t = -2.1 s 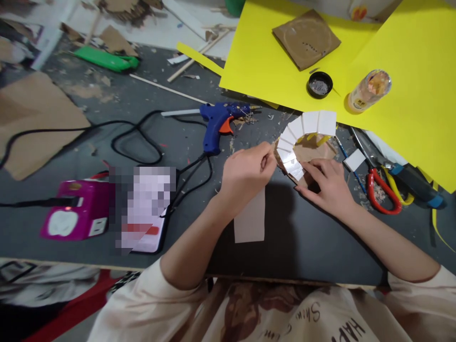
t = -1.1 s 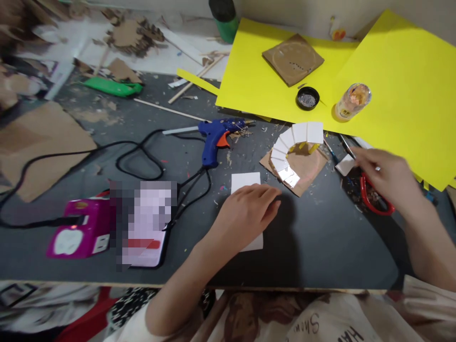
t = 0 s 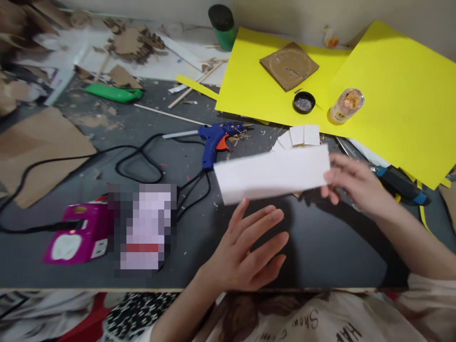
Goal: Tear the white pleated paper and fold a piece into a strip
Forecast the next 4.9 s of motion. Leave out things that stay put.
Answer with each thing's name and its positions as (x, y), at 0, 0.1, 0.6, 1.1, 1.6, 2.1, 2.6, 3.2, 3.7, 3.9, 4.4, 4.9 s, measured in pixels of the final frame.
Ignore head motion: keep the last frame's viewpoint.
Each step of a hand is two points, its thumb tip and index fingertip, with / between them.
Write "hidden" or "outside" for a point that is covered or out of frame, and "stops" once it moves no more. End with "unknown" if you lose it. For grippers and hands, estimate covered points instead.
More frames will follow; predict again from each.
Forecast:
white glossy card strip: (274, 175) (285, 120) (290, 66) stops
white pleated paper: (370, 155) (370, 155) (370, 155) (370, 155) (369, 146) (312, 206) (306, 199) (304, 204) (300, 189) (307, 192) (295, 195) (292, 217)
left hand: (275, 248)/(286, 238) (275, 253)/(289, 239) (293, 252)/(304, 234) (294, 246)/(303, 228) (292, 230)/(300, 216) (307, 205)/(305, 201) (296, 195)/(291, 196) (289, 193)/(279, 199) (269, 176)/(261, 182) (284, 180)/(272, 181) (243, 184)/(234, 174) (248, 204)/(257, 196)
right hand: (319, 175)/(317, 177) (332, 127)/(329, 127) (374, 145)/(365, 143) (380, 152)/(378, 136) (385, 155)/(383, 148) (314, 213)/(304, 203) (307, 207)/(296, 190) (316, 211)/(309, 183) (315, 193)/(316, 173) (313, 194)/(313, 175) (323, 186)/(328, 169) (316, 216)/(308, 208)

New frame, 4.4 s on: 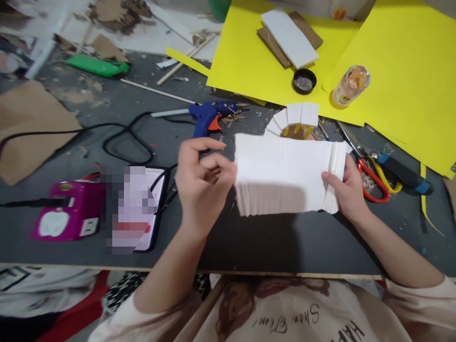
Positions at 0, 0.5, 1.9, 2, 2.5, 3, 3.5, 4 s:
white pleated paper: (289, 176) (286, 202) (288, 195) (287, 195) (288, 195) (287, 195) (267, 191) (266, 191)
torn white paper piece with rolled edge: hidden hidden hidden hidden hidden hidden (324, 197) (336, 183)
left hand: (235, 165)/(225, 152) (242, 188)/(252, 180) (292, 204)/(289, 171) (292, 203)/(289, 171) (293, 206)/(290, 171) stops
right hand: (321, 171)/(328, 154) (312, 202)/(305, 195) (317, 191)/(314, 182) (320, 191)/(315, 183) (320, 200)/(314, 184) (326, 197)/(316, 182) (331, 197)/(321, 181) (341, 187)/(328, 177)

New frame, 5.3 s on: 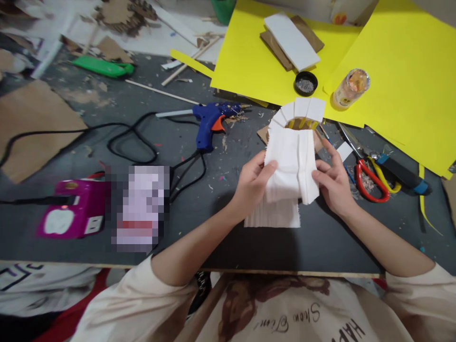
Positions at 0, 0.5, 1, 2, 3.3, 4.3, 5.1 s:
torn white paper piece with rolled edge: (291, 165) (295, 165) (296, 169) (299, 188) (298, 201) (301, 202) (310, 188)
left hand: (280, 161)/(283, 163) (264, 162)/(271, 163) (272, 155)/(276, 152) (296, 174)/(302, 175) (299, 180)/(294, 182) (302, 183)/(291, 190) (286, 165)/(285, 166)
right hand: (311, 169)/(320, 139) (311, 172)/(307, 163) (308, 172)/(305, 159) (301, 181)/(293, 177) (296, 181)/(308, 187) (302, 182)/(301, 189) (299, 183)/(291, 170)

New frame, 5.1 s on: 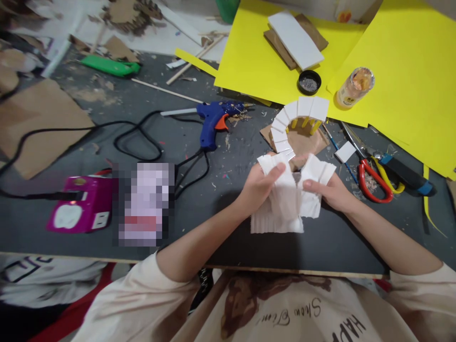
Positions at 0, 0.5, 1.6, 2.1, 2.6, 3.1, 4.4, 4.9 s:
torn white paper piece with rolled edge: (312, 187) (316, 172) (321, 172) (315, 168) (313, 166) (315, 165) (410, 152) (410, 152)
ragged white pleated paper piece: hidden hidden hidden hidden hidden hidden (291, 173) (309, 177)
left hand: (289, 164)/(287, 164) (300, 175)/(298, 168) (298, 175)/(296, 164) (301, 185)/(295, 177) (296, 176)/(293, 172) (301, 186)/(300, 172) (285, 175)/(286, 173) (298, 189)/(289, 198)
right hand: (302, 182)/(294, 169) (303, 178)/(297, 170) (306, 174)/(299, 163) (305, 181)/(302, 167) (299, 189)/(301, 167) (303, 187)/(303, 173) (294, 183)/(286, 173) (321, 178)/(323, 185)

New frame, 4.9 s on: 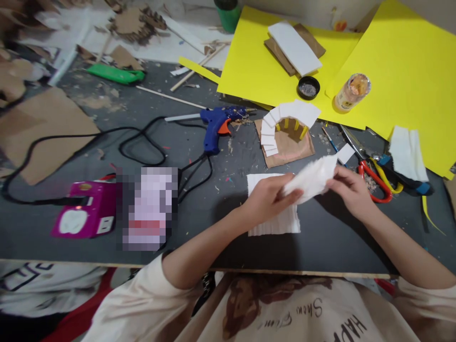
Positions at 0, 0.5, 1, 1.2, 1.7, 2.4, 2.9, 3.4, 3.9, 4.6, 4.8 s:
white pleated paper: (275, 211) (271, 216) (299, 194) (299, 187) (299, 182) (298, 180) (298, 179) (299, 181) (298, 179) stops
ragged white pleated paper piece: (311, 179) (353, 149) stops
left hand: (300, 190)/(291, 199) (285, 181)/(282, 185) (288, 174)/(289, 161) (275, 165)/(283, 171) (304, 203)/(303, 171) (291, 203)/(300, 178) (295, 220)/(290, 207) (290, 211)/(289, 209) (289, 217)/(289, 209) (292, 202)/(288, 206) (290, 201)/(289, 204)
right hand: (322, 180)/(324, 186) (380, 156)/(397, 128) (312, 179)/(312, 159) (316, 173)/(318, 168) (325, 165)/(312, 165) (301, 217)/(299, 183) (301, 213)/(311, 176) (312, 212)/(301, 205) (304, 210)/(300, 211) (306, 202)/(308, 208) (306, 203)/(308, 207)

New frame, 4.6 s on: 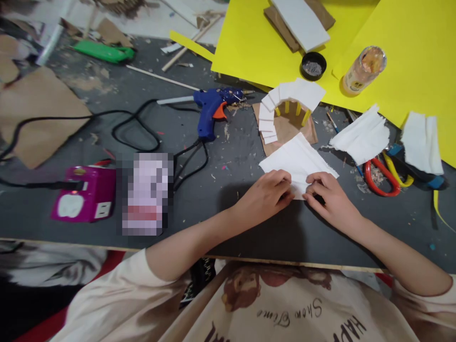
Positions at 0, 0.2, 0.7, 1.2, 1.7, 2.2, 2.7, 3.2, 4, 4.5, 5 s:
left hand: (292, 194)/(288, 197) (290, 193)/(289, 195) (290, 193)/(296, 191) (291, 192)/(295, 192) (293, 193)/(289, 195) (294, 197)/(296, 192) (291, 193)/(293, 192) (290, 187)/(281, 189) (295, 196)/(297, 184) (287, 184)/(284, 185) (278, 179)/(272, 182)
right hand: (307, 194)/(308, 201) (306, 195)/(309, 200) (305, 202)/(302, 199) (303, 199)/(303, 197) (305, 193)/(306, 197) (304, 192)/(306, 196) (305, 197)/(303, 198) (307, 189)/(310, 194) (306, 195)/(300, 189) (306, 190)/(307, 190) (310, 183)/(317, 189)

